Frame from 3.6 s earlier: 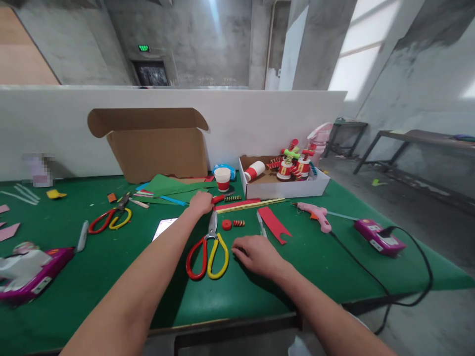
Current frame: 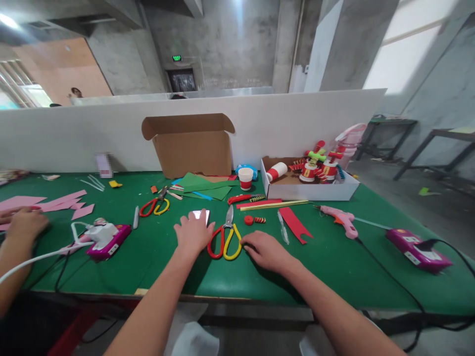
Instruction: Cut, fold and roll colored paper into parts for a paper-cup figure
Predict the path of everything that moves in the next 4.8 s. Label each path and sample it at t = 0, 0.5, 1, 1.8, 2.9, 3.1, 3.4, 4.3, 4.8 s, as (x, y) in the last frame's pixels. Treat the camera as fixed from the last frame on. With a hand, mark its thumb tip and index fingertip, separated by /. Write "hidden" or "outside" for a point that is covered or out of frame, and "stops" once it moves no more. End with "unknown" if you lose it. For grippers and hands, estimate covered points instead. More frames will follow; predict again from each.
smartphone with lit screen: (197, 217) (189, 217) (178, 215) stops
large red-and-yellow scissors with silver blades: (226, 233) (226, 233) (230, 232) (196, 230) stops
wide green paper strip: (215, 193) (215, 193) (215, 193) (213, 191) (262, 257) (263, 257) (262, 256) (257, 255) (257, 254)
narrow yellow paper strip: (274, 205) (274, 205) (274, 205) (274, 205) (274, 205) (274, 205) (274, 205) (255, 206) (263, 206)
left hand: (216, 223)/(206, 213) (198, 215)/(192, 204) (228, 230)/(225, 216) (211, 201)/(209, 199) (249, 264)/(251, 267) (249, 262)/(249, 265) (249, 260)/(249, 266) (255, 264)/(256, 266) (257, 264)/(257, 266)
right hand: (246, 247)/(240, 246) (247, 249)/(240, 247) (248, 246)/(241, 246) (252, 251)/(246, 251) (297, 223)/(293, 228) (270, 258)/(265, 253) (273, 251)/(270, 251) (258, 205)/(259, 206) (263, 197)/(262, 200)

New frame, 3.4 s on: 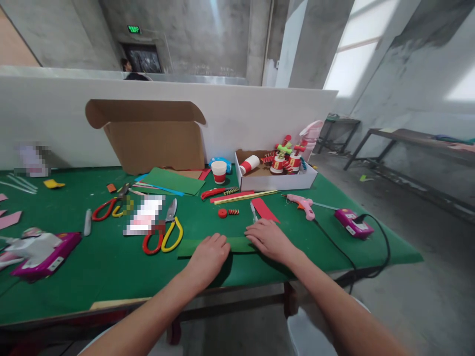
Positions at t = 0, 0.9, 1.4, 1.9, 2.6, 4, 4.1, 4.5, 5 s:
narrow yellow paper strip: (246, 197) (229, 198) (237, 197) (238, 195) (248, 190) (237, 195) (237, 195) (234, 197) (237, 193)
right hand: (245, 238)/(243, 239) (232, 197)/(234, 197) (236, 189)/(236, 191) (241, 195)/(241, 197) (244, 188)/(241, 190) (238, 193)/(239, 196) (238, 193)/(239, 195) (239, 197)/(240, 196) (241, 198)/(241, 199)

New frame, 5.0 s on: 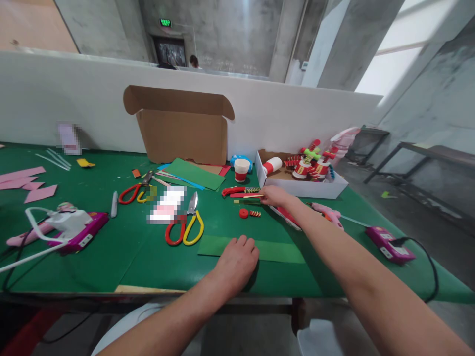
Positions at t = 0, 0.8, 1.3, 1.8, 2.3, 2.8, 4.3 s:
narrow yellow paper strip: (260, 196) (283, 243) (281, 267) (279, 275) (276, 272) (276, 268) (276, 275)
narrow yellow paper strip: hidden (261, 217) (259, 257) (256, 268) (258, 281) (264, 287) (246, 301)
narrow green paper strip: hidden (262, 226) (262, 271) (265, 286) (266, 296) (271, 297) (264, 311)
left hand: (250, 258)/(252, 258) (254, 214)/(256, 227) (254, 218)/(248, 228) (235, 206)/(227, 216) (244, 215)/(234, 225) (248, 220)/(239, 230) (251, 224)/(243, 230)
right hand: (263, 201)/(262, 202) (261, 189)/(264, 195) (257, 227)/(260, 232) (248, 245)/(252, 245) (245, 241)/(246, 242) (249, 238)/(249, 244) (244, 237)/(252, 236)

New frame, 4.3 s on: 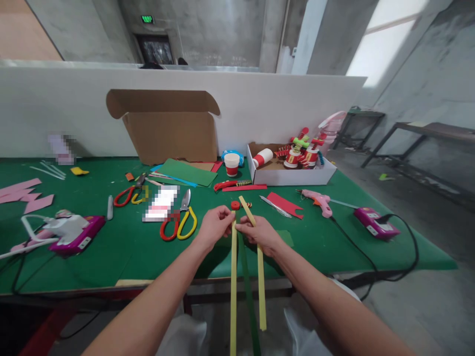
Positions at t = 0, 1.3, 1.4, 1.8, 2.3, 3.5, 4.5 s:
wide green paper strip: (239, 240) (239, 240) (239, 240) (239, 240) (239, 240) (244, 235) (256, 236)
narrow yellow paper strip: (260, 257) (255, 254) (249, 247) (245, 239) (246, 187) (254, 190) (254, 190)
narrow yellow paper strip: (234, 282) (247, 257) (241, 243) (238, 234) (212, 198) (247, 196) (247, 196)
narrow green paper strip: (249, 289) (254, 289) (248, 284) (228, 274) (257, 183) (249, 192) (249, 192)
left hand: (239, 213)/(232, 220) (266, 238)/(260, 245) (261, 234)/(255, 240) (252, 231)/(248, 237) (236, 188)/(242, 187) (220, 242)/(224, 245) (217, 243)/(225, 244)
right hand: (232, 226)/(241, 225) (262, 199)/(254, 209) (254, 205)/(251, 212) (252, 211)/(251, 215) (239, 225)/(243, 232) (249, 243)/(247, 241) (274, 230)/(276, 227)

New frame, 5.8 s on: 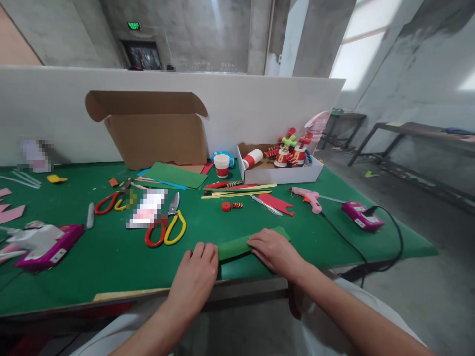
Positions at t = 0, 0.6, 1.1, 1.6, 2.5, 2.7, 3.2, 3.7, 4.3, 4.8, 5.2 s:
wide green paper strip: (235, 247) (238, 231) (240, 226) (242, 227) (240, 241) (236, 244) (235, 248) (238, 244) stops
left hand: (205, 260)/(216, 251) (243, 282)/(245, 265) (248, 287)/(252, 251) (276, 336)/(282, 282) (248, 284)/(256, 275) (222, 255)/(224, 256) (226, 257)/(228, 257) (219, 245)/(214, 254) (221, 249)/(212, 259) (219, 246)/(213, 256) (219, 245)/(215, 254)
right hand: (251, 248)/(246, 246) (252, 236)/(246, 237) (253, 230)/(246, 228) (250, 229)/(243, 227) (251, 240)/(245, 237) (246, 249)/(241, 242) (245, 254)/(239, 252) (258, 240)/(259, 244) (260, 241)/(266, 247) (259, 239)/(267, 244) (259, 238)/(267, 243)

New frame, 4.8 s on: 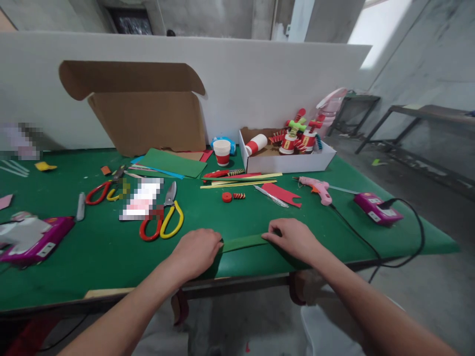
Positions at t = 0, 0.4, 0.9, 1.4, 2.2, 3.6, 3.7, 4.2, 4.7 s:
wide green paper strip: (242, 242) (242, 240) (244, 241) (255, 239) (257, 239) (244, 243) (244, 243) (244, 242) (250, 240)
left hand: (219, 242)/(214, 251) (220, 240)/(215, 249) (218, 241)/(215, 246) (219, 245)/(251, 240) (222, 250)/(251, 241) (224, 254)/(244, 243) (223, 254)/(246, 242) stops
right hand: (263, 233)/(271, 239) (263, 232)/(272, 238) (268, 232)/(275, 234) (267, 233)/(275, 234) (271, 234)/(277, 237) (246, 312)/(242, 245) (249, 310)/(245, 244) (255, 304)/(248, 243) (265, 282)/(257, 241)

